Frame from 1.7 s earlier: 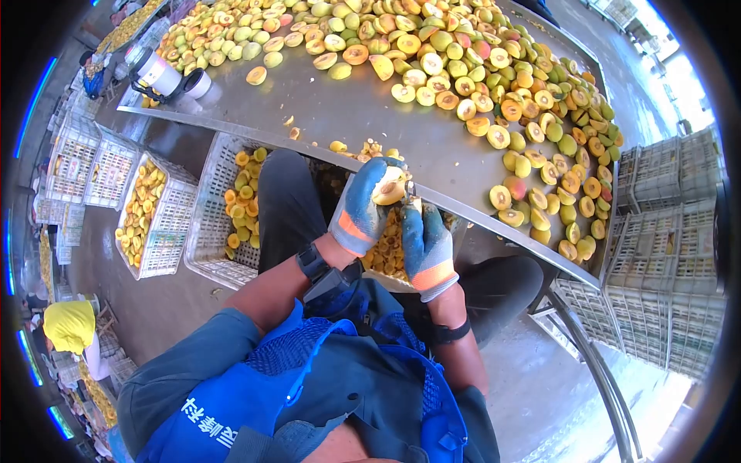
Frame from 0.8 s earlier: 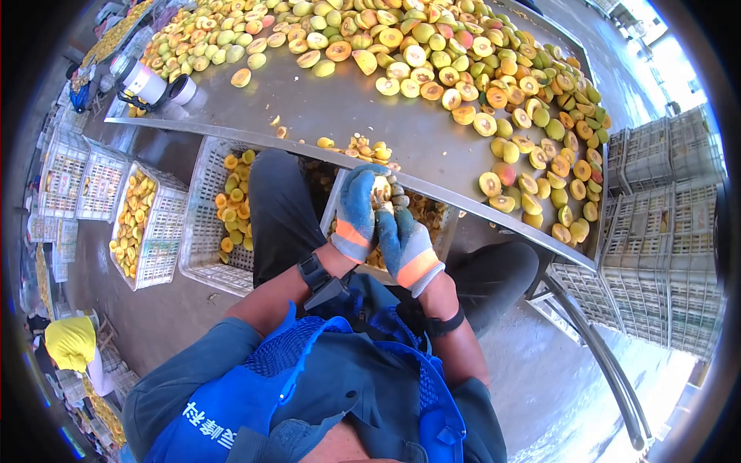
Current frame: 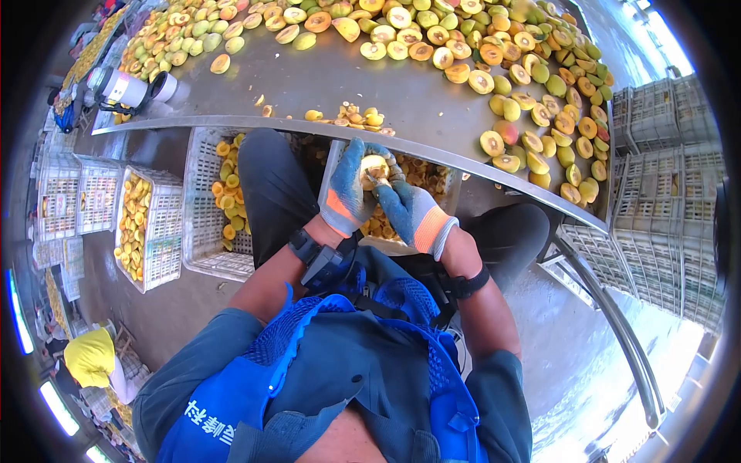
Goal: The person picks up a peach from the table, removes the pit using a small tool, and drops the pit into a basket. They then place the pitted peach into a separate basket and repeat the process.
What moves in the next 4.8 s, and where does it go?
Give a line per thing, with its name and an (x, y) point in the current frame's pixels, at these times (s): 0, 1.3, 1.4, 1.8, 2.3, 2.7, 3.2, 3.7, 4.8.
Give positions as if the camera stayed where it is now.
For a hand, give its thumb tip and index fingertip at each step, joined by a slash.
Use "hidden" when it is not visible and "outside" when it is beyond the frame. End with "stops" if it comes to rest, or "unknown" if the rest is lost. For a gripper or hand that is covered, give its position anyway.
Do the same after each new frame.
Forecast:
small metal pitting tool: (380, 182) (385, 217) (400, 214) (526, 155) (489, 155) (414, 153) (393, 168) stops
yellow peach half: (373, 171) (246, 152) (209, 145) hidden hidden hidden hidden hidden hidden
yellow peach half: (492, 142) (492, 142) (492, 142) (492, 142) (458, 118) (398, 139) (384, 158) stops
left hand: (369, 152)/(381, 154) (245, 139)/(240, 133) (222, 138)/(211, 129) (466, 119)/(463, 102) (461, 112)/(467, 111) (388, 122)/(408, 121) (377, 144)/(391, 136) (375, 146)/(388, 138) (385, 161)/(393, 153)
right hand: (380, 193)/(382, 198) (378, 230)/(388, 223) (393, 229)/(404, 217) (510, 163)/(515, 163) (486, 168)/(477, 168) (415, 164)/(416, 163) (390, 178)/(394, 176) (389, 180)/(393, 178) (388, 185)/(385, 184)

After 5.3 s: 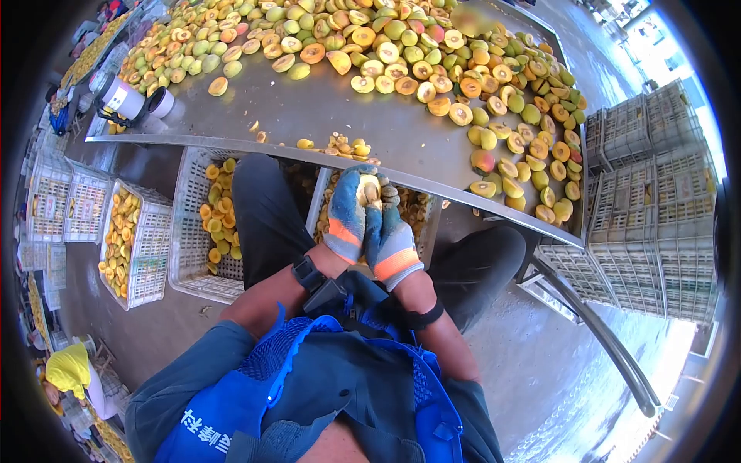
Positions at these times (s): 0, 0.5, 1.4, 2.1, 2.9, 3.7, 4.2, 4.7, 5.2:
small metal pitting tool: (373, 200) (374, 205) (370, 212) (375, 237) (369, 245) (399, 199) (393, 181) (378, 196) (366, 196)
yellow peach half: (367, 190) (371, 196) (371, 199) (377, 216) (207, 178) hidden hidden hidden hidden
yellow peach half: (362, 83) (362, 83) (362, 83) (362, 83) (362, 83) (367, 95) (371, 178) (353, 185) (351, 189)
left hand: (359, 173)/(373, 171) (361, 183)/(376, 181) (362, 186)/(374, 189) (369, 193)/(387, 210) (218, 171)/(207, 157) (368, 102)/(357, 92) (367, 177)/(373, 162) (338, 172)/(357, 162) (338, 181)/(356, 171)
right hand: (372, 206)/(380, 194) (373, 214)/(373, 216) (373, 213)/(361, 233) (383, 228)/(376, 249) (363, 247)/(375, 251) (393, 206)/(396, 202) (384, 188)/(390, 168) (370, 214)/(373, 202) (366, 210)/(367, 207)

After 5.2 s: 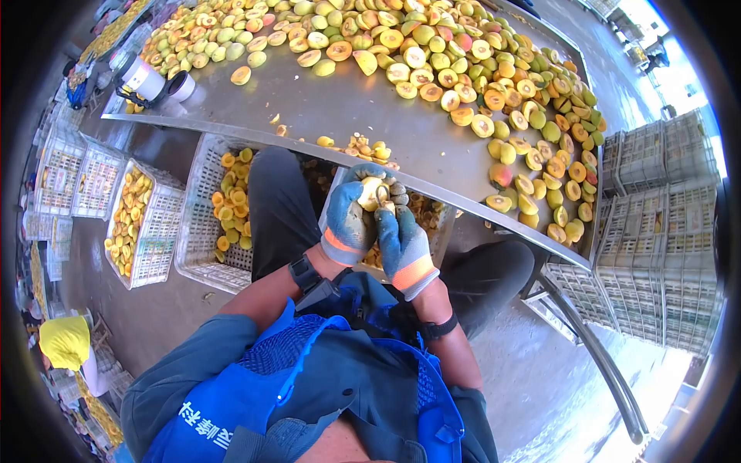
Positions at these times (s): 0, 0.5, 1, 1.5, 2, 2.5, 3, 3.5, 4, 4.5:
small metal pitting tool: (384, 201) (384, 207) (380, 216) (384, 247) (378, 246) (383, 250) (397, 214) (397, 198) (374, 210) (367, 204)
yellow peach half: (372, 193) (380, 197) (381, 205) (384, 224) (296, 167) hidden hidden hidden hidden hidden
yellow peach half: (406, 89) (406, 89) (406, 89) (406, 89) (406, 89) (409, 87) (392, 111) (359, 160) (351, 182) (359, 195)
left hand: (359, 184)/(378, 175) (365, 182)/(380, 181) (365, 177)/(385, 194) (380, 196)/(393, 222) (293, 158)/(292, 155) (400, 93)/(387, 83) (392, 108)/(398, 105) (346, 143)/(368, 141) (340, 165)/(359, 160) (353, 183)/(365, 182)
right hand: (383, 215)/(384, 212) (381, 218)/(383, 215) (378, 228)/(371, 236) (389, 236)/(383, 260) (380, 254)/(383, 261) (379, 254)/(389, 246) (397, 219)/(403, 220) (388, 211)/(402, 207) (370, 219)/(367, 224) (369, 214)/(357, 224)

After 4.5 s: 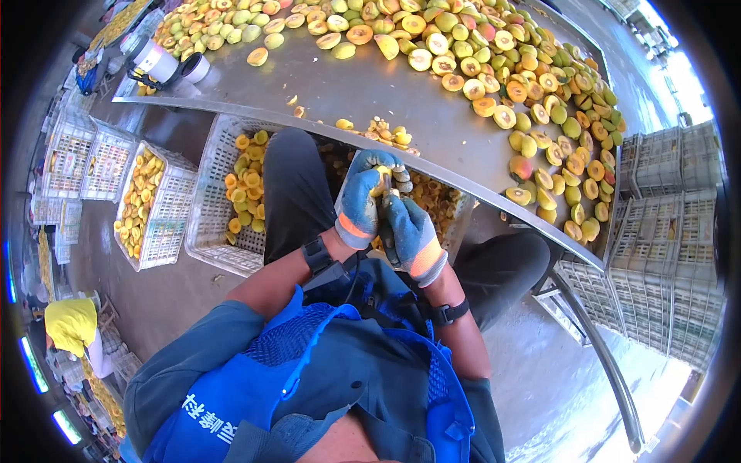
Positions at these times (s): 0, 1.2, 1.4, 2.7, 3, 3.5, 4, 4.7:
small metal pitting tool: (388, 189) (388, 219) (385, 239) (415, 151) (412, 167) (405, 178) (402, 184) (401, 189)
yellow peach half: (381, 179) (357, 159) (271, 127) hidden hidden hidden hidden hidden
large orange-yellow peach half: (387, 46) (387, 46) (387, 46) (396, 134) (395, 154) (393, 164) (393, 168) (403, 171)
left hand: (375, 167)/(388, 166) (356, 142)/(369, 149) (277, 130)/(275, 120) (368, 110)/(397, 108) (378, 142)/(391, 128) (395, 166)/(395, 146) (399, 168)/(400, 156) (389, 152)/(404, 153)
right hand: (390, 199)/(376, 209) (394, 224)/(389, 244) (385, 244)/(396, 247) (414, 166)/(417, 167) (409, 183)/(410, 182) (401, 189)/(401, 190) (398, 191)/(392, 197) (407, 194)/(395, 216)

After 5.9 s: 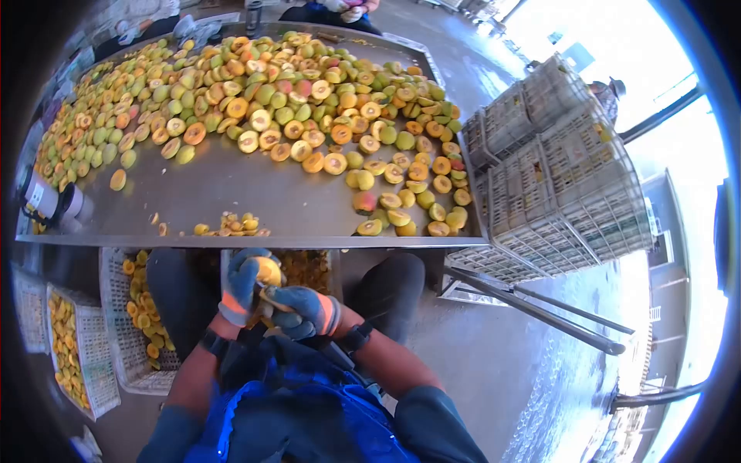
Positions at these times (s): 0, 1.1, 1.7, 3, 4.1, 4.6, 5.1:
small metal pitting tool: (271, 299) (294, 289) (258, 248) (256, 273) (267, 272) (262, 283) (255, 288)
pale yellow peach half: (248, 141) (250, 141) (235, 240) (244, 264) (241, 270) (238, 283) (242, 285)
left hand: (247, 259)/(264, 258) (255, 145)/(240, 139) (218, 229)/(235, 218) (228, 255)/(240, 251) (230, 263)/(244, 252) (225, 270)/(237, 260) (233, 270)/(241, 267)
right hand: (272, 288)/(269, 312) (291, 295)/(296, 295) (261, 259)/(262, 253) (252, 281)/(256, 281) (264, 285)/(268, 284) (262, 292)/(263, 298) (254, 296)/(257, 300)

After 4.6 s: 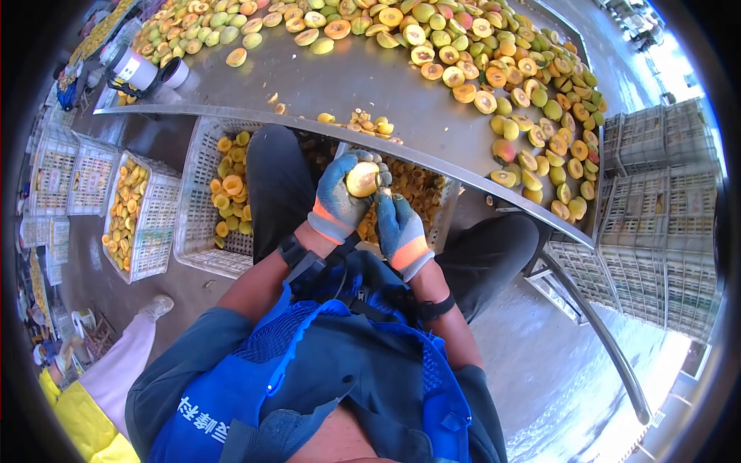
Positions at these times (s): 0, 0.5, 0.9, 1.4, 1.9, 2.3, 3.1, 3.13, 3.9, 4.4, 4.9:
small metal pitting tool: (383, 190) (374, 192) (378, 186) (370, 192) (369, 196) (370, 197) (364, 208) (364, 208) (371, 217) (371, 218) (381, 209)
pale yellow peach half: (362, 179) (365, 183) (365, 179) (364, 184) (367, 186) (367, 185) (367, 193) (367, 193) (376, 198) (372, 206) (315, 171)
left hand: (350, 162)/(368, 157) (359, 166)/(368, 165) (357, 161)/(371, 162) (359, 162)/(371, 167) (361, 168)/(371, 171) (360, 168)/(369, 171) (359, 167)/(374, 180) (359, 167)/(375, 181) (369, 169)/(384, 188) (374, 176)/(383, 202) (299, 143)/(322, 151)
right hand: (380, 199)/(378, 206) (372, 200)/(370, 206) (377, 197)/(368, 202) (370, 200)/(368, 202) (369, 205)/(365, 215) (367, 206)/(368, 211) (370, 205)/(364, 231) (370, 204)/(364, 232) (374, 210)/(366, 230) (372, 225)/(379, 229) (376, 221)/(385, 214)

